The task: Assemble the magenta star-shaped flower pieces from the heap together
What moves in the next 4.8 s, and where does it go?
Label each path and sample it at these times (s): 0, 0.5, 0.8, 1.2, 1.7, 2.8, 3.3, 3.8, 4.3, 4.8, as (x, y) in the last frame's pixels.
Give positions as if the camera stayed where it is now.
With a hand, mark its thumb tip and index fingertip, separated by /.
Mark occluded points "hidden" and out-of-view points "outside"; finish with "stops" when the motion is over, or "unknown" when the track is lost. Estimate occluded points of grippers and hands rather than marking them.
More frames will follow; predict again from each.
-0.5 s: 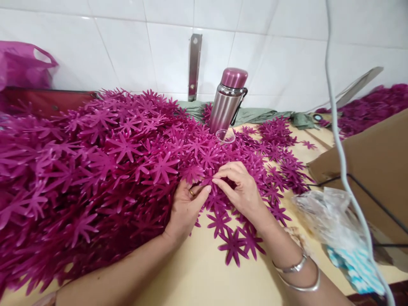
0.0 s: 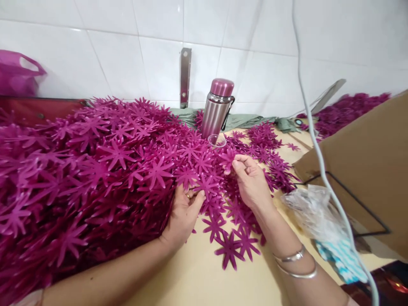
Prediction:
magenta star-shaped flower piece: (228, 159) (232, 166) (215, 180) (228, 166) (245, 165) (207, 184) (206, 183) (205, 186) (206, 180) (233, 167)
left hand: (203, 191)/(198, 184) (205, 193)/(211, 188) (207, 189)/(208, 183) (205, 186)/(205, 182) (204, 188)/(205, 183) (208, 191)/(206, 188) (204, 186)/(205, 186) (204, 183)/(203, 186) (203, 183)/(201, 185) (196, 177)/(194, 179)
right hand: (232, 161)/(233, 163) (232, 159)/(230, 164) (220, 170)/(229, 173) (228, 167)/(240, 176) (237, 163)/(241, 153) (210, 187)/(212, 185) (210, 181)/(211, 187) (207, 182)/(209, 185) (208, 180)/(208, 182) (238, 159)/(234, 162)

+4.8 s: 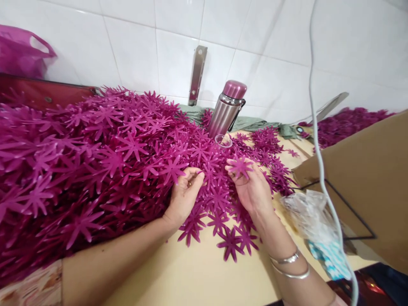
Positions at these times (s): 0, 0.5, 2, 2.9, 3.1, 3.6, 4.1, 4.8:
magenta star-shaped flower piece: (240, 167) (240, 169) (232, 168) (235, 169) (233, 168) (240, 169) (240, 169) (212, 177)
left hand: (205, 174)/(203, 175) (206, 174)/(203, 175) (206, 174)/(204, 175) (208, 174)/(204, 175) (209, 174)/(204, 176) (209, 175)/(204, 175) (209, 175)/(204, 175) (214, 179)/(211, 178)
right hand: (247, 160)/(242, 162) (243, 161)/(246, 155) (235, 165)/(237, 168) (237, 162)/(241, 172) (236, 164)/(236, 167) (243, 163)/(243, 168) (235, 166)/(236, 155) (215, 178)/(213, 179)

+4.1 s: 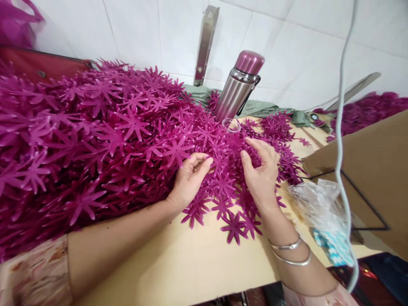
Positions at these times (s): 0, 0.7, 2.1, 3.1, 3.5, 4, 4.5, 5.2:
magenta star-shaped flower piece: (250, 155) (219, 162) (216, 161) (218, 162) (221, 163) (245, 154) (241, 154) hidden
right hand: (245, 151)/(246, 139) (222, 163)/(221, 164) (218, 165)/(220, 162) (221, 164)/(222, 166) (223, 162)/(223, 164) (249, 148)/(251, 153) (243, 150)/(249, 149) (249, 149)/(252, 144)

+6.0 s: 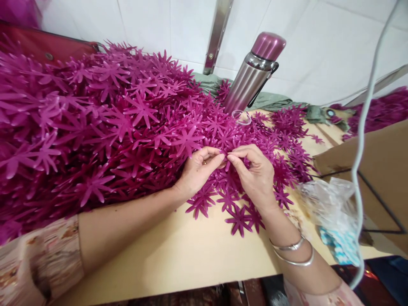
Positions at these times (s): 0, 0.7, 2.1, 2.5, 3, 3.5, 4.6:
magenta star-shaped flower piece: (226, 156) (242, 150) (232, 150) (239, 151) (237, 151) (236, 149) (253, 146)
left hand: (229, 156)/(224, 156) (221, 152)/(215, 152) (227, 154)/(228, 150) (222, 152)/(220, 156) (220, 151)/(219, 153) (219, 151)/(219, 154) (220, 152)/(218, 157)
right hand: (229, 155)/(229, 158) (248, 147)/(252, 150) (233, 151)/(242, 144) (242, 147)/(249, 141) (242, 148)/(247, 148) (241, 148)/(244, 150) (258, 139)/(256, 160)

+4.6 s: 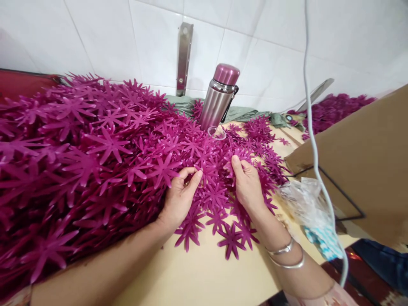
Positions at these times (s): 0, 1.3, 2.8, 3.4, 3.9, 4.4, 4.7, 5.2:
magenta star-shaped flower piece: (231, 162) (218, 173) (204, 173) (216, 179) (217, 181) (218, 186) (219, 186) (213, 182)
left hand: (201, 172)/(201, 178) (200, 171)/(207, 171) (205, 181)/(199, 155) (216, 186)/(215, 185) (220, 191)/(216, 184) (220, 190)/(216, 186) (221, 192)/(217, 186) (213, 184)/(212, 184)
right hand: (233, 155)/(236, 174) (225, 175)/(230, 172) (230, 180)/(231, 170) (218, 182)/(224, 173) (223, 182)/(221, 186) (221, 181)/(219, 187) (220, 181)/(219, 186) (214, 185)/(217, 183)

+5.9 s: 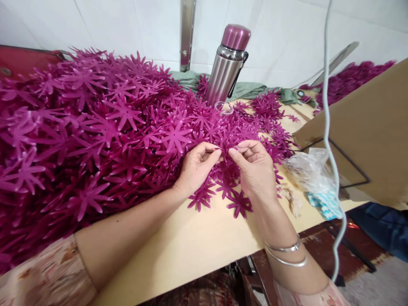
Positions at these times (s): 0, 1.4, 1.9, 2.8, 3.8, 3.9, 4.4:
magenta star-shaped flower piece: (226, 151) (250, 140) (223, 146) (229, 151) (223, 146) (221, 149) (226, 152)
left hand: (224, 151)/(219, 153) (209, 143)/(206, 143) (219, 149)/(217, 148) (224, 154)/(224, 152) (220, 149)/(217, 149) (221, 151)/(218, 151) (225, 154)/(222, 154)
right hand: (229, 149)/(240, 147) (248, 140)/(255, 140) (237, 145)/(240, 139) (234, 147)/(233, 153) (233, 148)/(233, 144) (225, 151)/(227, 149) (228, 149)/(228, 154)

